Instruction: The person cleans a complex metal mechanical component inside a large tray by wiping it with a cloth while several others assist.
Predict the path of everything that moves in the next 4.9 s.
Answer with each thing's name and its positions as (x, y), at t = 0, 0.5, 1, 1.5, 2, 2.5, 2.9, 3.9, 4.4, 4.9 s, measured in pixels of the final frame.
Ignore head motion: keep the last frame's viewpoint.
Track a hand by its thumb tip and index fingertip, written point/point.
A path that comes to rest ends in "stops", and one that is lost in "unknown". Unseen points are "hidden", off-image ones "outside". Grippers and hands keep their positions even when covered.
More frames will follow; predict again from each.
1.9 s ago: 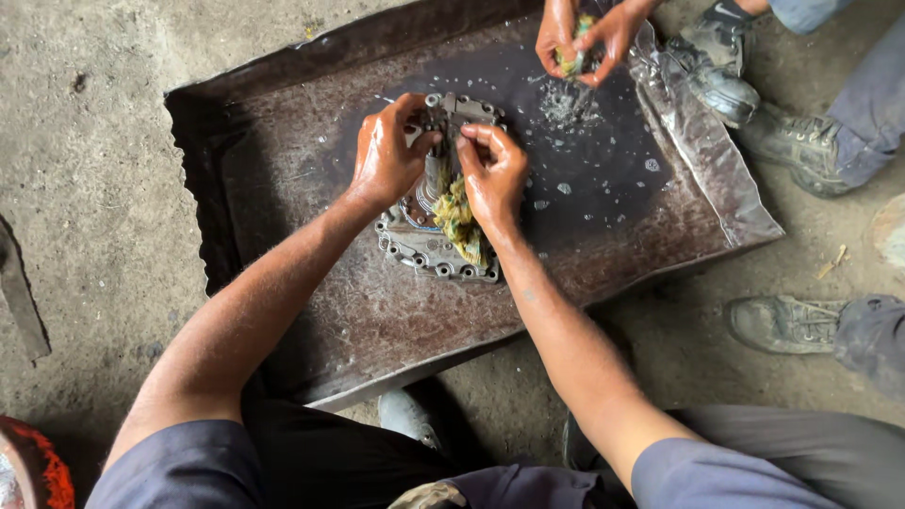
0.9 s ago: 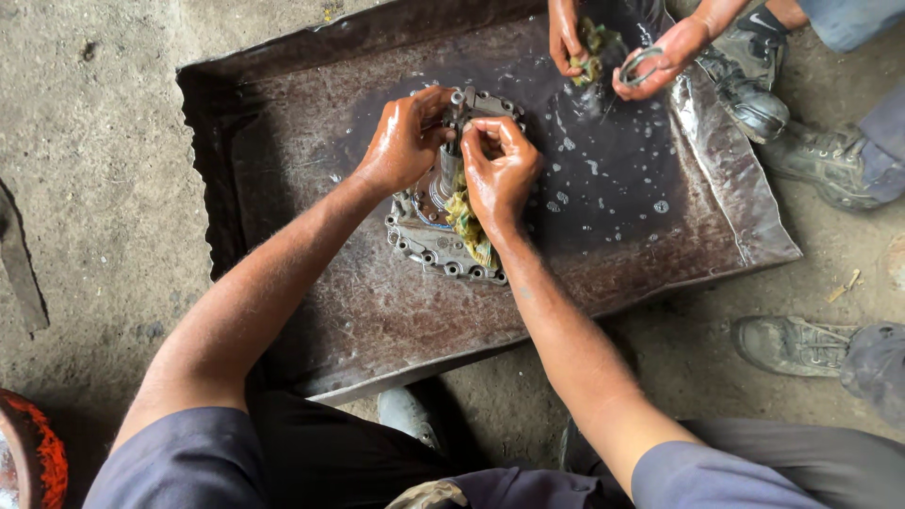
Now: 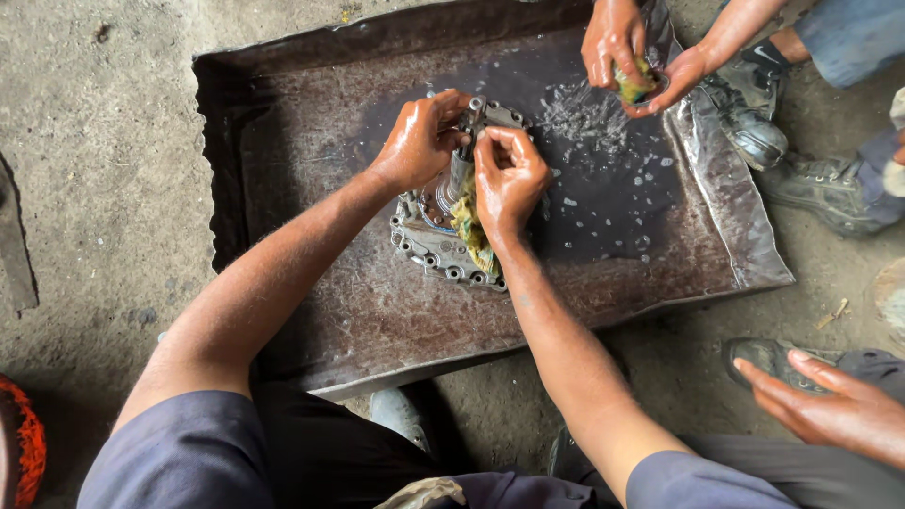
right hand: (482, 136)/(486, 136) (475, 155)/(478, 147) (479, 138)/(482, 132) (476, 155)/(476, 150) (478, 156)/(481, 151) (482, 141)/(487, 135) (473, 148)/(476, 142) (482, 135)/(485, 129) (479, 148)/(482, 142) (474, 160)/(475, 155)

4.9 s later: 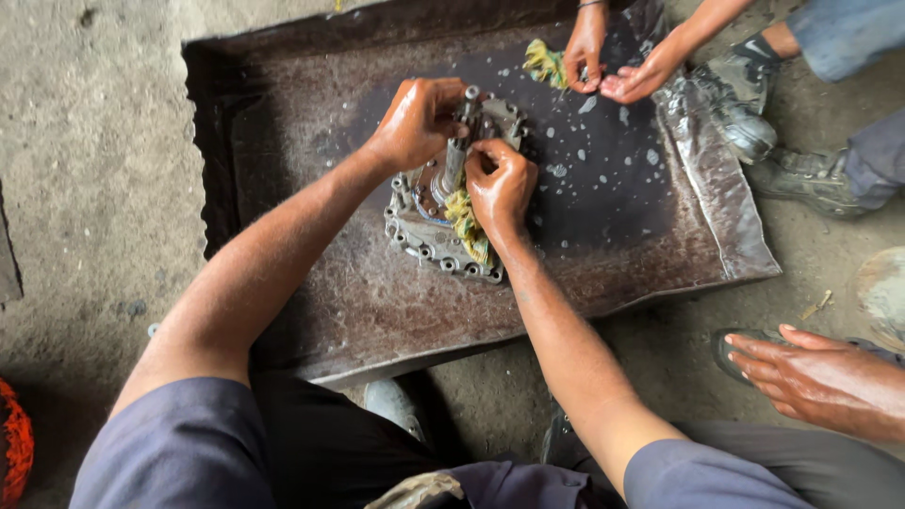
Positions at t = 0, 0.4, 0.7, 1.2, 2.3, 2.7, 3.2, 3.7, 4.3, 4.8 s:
right hand: (474, 151)/(476, 146) (482, 146)/(485, 140) (474, 145)/(477, 139) (486, 122)/(489, 116) (470, 150)/(474, 145) (467, 154)/(468, 147) (475, 140)/(477, 136) (471, 145)/(471, 143) (469, 151)/(472, 145) (477, 137)/(479, 132)

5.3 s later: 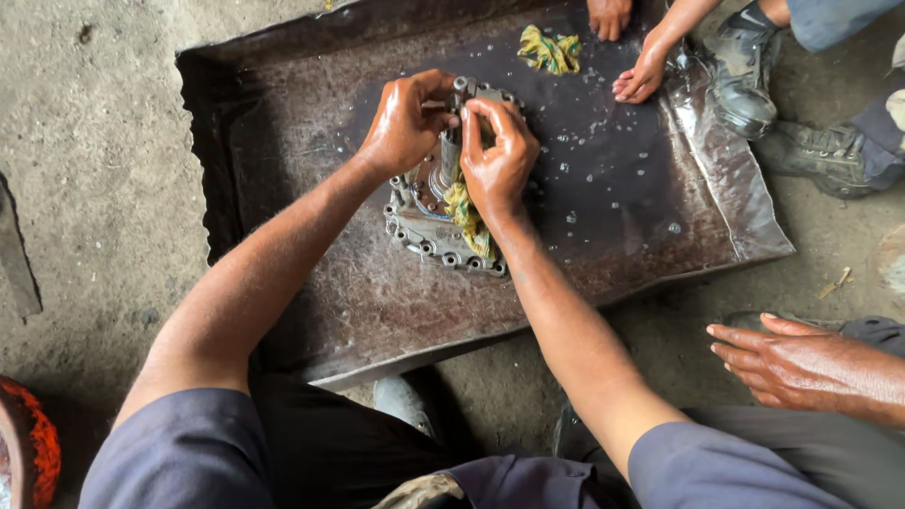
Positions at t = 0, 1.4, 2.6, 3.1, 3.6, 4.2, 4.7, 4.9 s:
right hand: (470, 111)/(474, 107) (468, 136)/(470, 130) (470, 126)/(472, 122) (475, 130)/(478, 126) (467, 134)/(471, 126) (459, 132)/(459, 127) (465, 118)/(469, 113) (467, 120)/(471, 116)

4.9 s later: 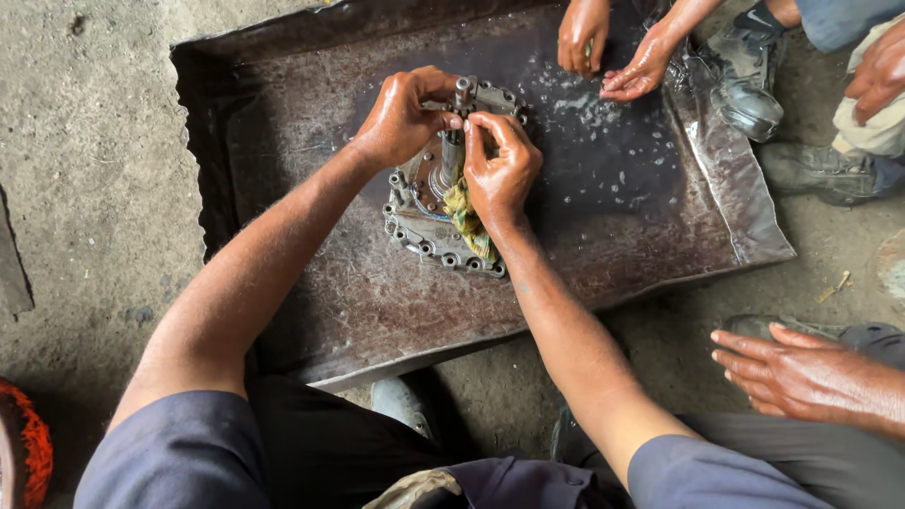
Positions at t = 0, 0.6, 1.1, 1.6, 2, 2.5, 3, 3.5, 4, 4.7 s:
yellow-green cloth: (465, 213) (469, 211) (468, 216) (468, 217) (469, 216) (469, 216) (469, 216) (475, 213) (493, 210) (513, 216)
left hand: (461, 122)/(466, 90) (465, 123)/(455, 87) (456, 126)/(460, 92) (454, 127)/(459, 100) (457, 126)/(470, 100) (447, 127)/(475, 104) (448, 125)/(474, 101) (445, 123)/(471, 96) (455, 127)/(469, 97) (439, 132)/(441, 101)
right hand: (472, 122)/(476, 119) (484, 134)/(487, 125) (471, 142)/(473, 136) (471, 121)/(475, 115) (472, 119)/(476, 116) (477, 135)/(479, 129) (475, 119)/(478, 115) (487, 137)/(482, 132) (575, 152)/(580, 147) (527, 185)/(523, 187)

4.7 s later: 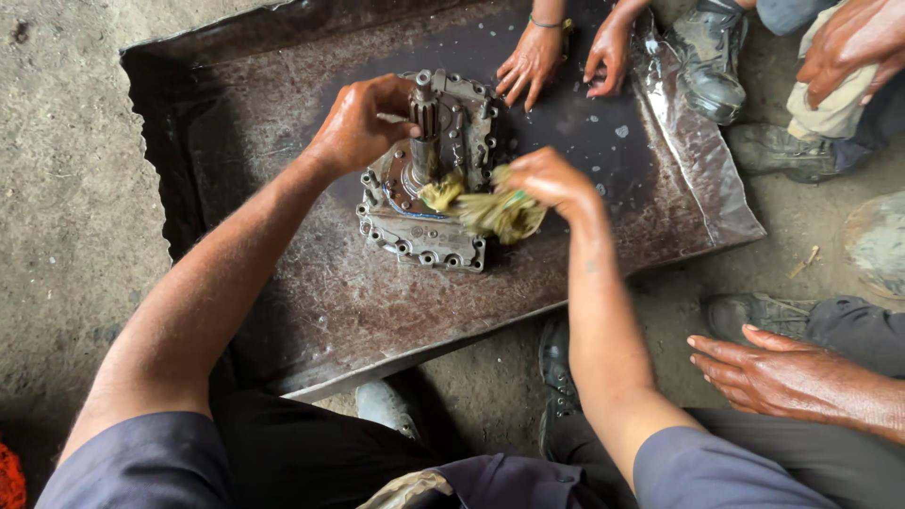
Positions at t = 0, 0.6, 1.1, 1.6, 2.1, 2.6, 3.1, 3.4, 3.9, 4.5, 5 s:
metal gearbox housing with splined shaft: (428, 174) (428, 174) (428, 174) (428, 174) (428, 174) (428, 174) (428, 174) (437, 171) (428, 156) (406, 136) (360, 117)
yellow-green cloth: (495, 211) (575, 172) (568, 169) (506, 147) (379, 57) (473, 85) (518, 209) (515, 211) (506, 189) (464, 167) (379, 155)
left hand: (415, 128)/(416, 96) (402, 172)/(399, 155) (414, 169)/(409, 123) (422, 146)/(420, 115) (409, 120)/(412, 88) (432, 131)/(416, 107) (438, 116)/(415, 83) (442, 117)/(413, 75) (344, 82)/(335, 78) (239, 71)/(223, 79) (232, 131)/(223, 126)
right hand: (508, 179)/(504, 181) (576, 138)/(573, 144) (536, 186)/(549, 154) (502, 108)/(491, 117) (361, 66)/(374, 53) (461, 47)/(465, 40) (507, 186)/(510, 190) (504, 176)/(502, 189) (488, 154)/(498, 163) (428, 137)/(425, 135) (326, 125)/(334, 121)

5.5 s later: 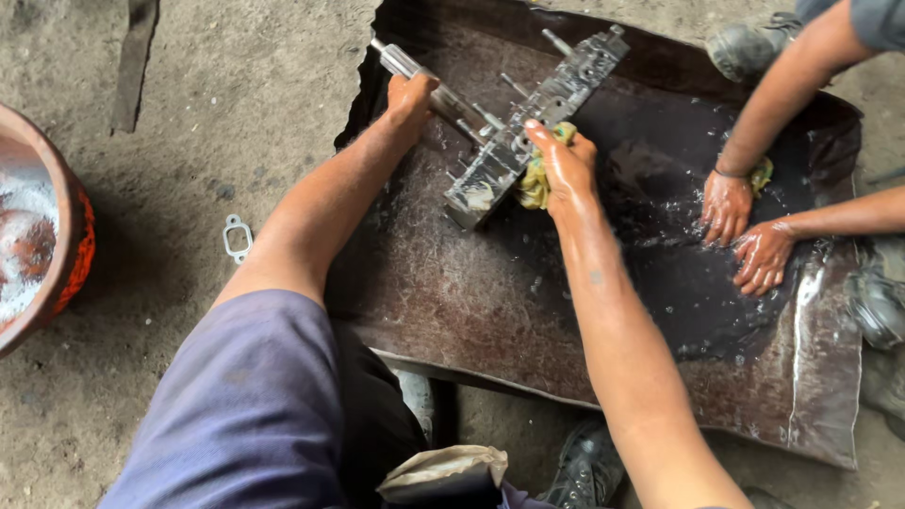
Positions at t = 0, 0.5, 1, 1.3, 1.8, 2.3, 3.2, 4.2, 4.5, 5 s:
metal gearbox housing with splined shaft: (534, 130) (525, 143) (516, 124) (532, 124) (554, 115) (550, 113) (545, 116) (531, 115) (532, 116) (524, 114)
yellow-green cloth: (540, 173) (528, 162) (572, 242) (623, 273) (560, 263) stops
left hand: (431, 80)/(421, 78) (473, 96)/(468, 110) (490, 86)/(469, 89) (521, 88)/(497, 75) (542, 79)/(518, 67) (529, 79)/(508, 77) (529, 74)/(508, 71) (496, 100)/(512, 62) stops
right hand: (529, 125)/(535, 126) (517, 122)/(521, 125) (564, 207)/(565, 217) (617, 256)/(651, 255) (599, 237)/(601, 234) (629, 212)/(619, 214) (618, 209)/(605, 205) (627, 222)/(621, 224) (531, 146)/(507, 141) (640, 226)/(638, 223)

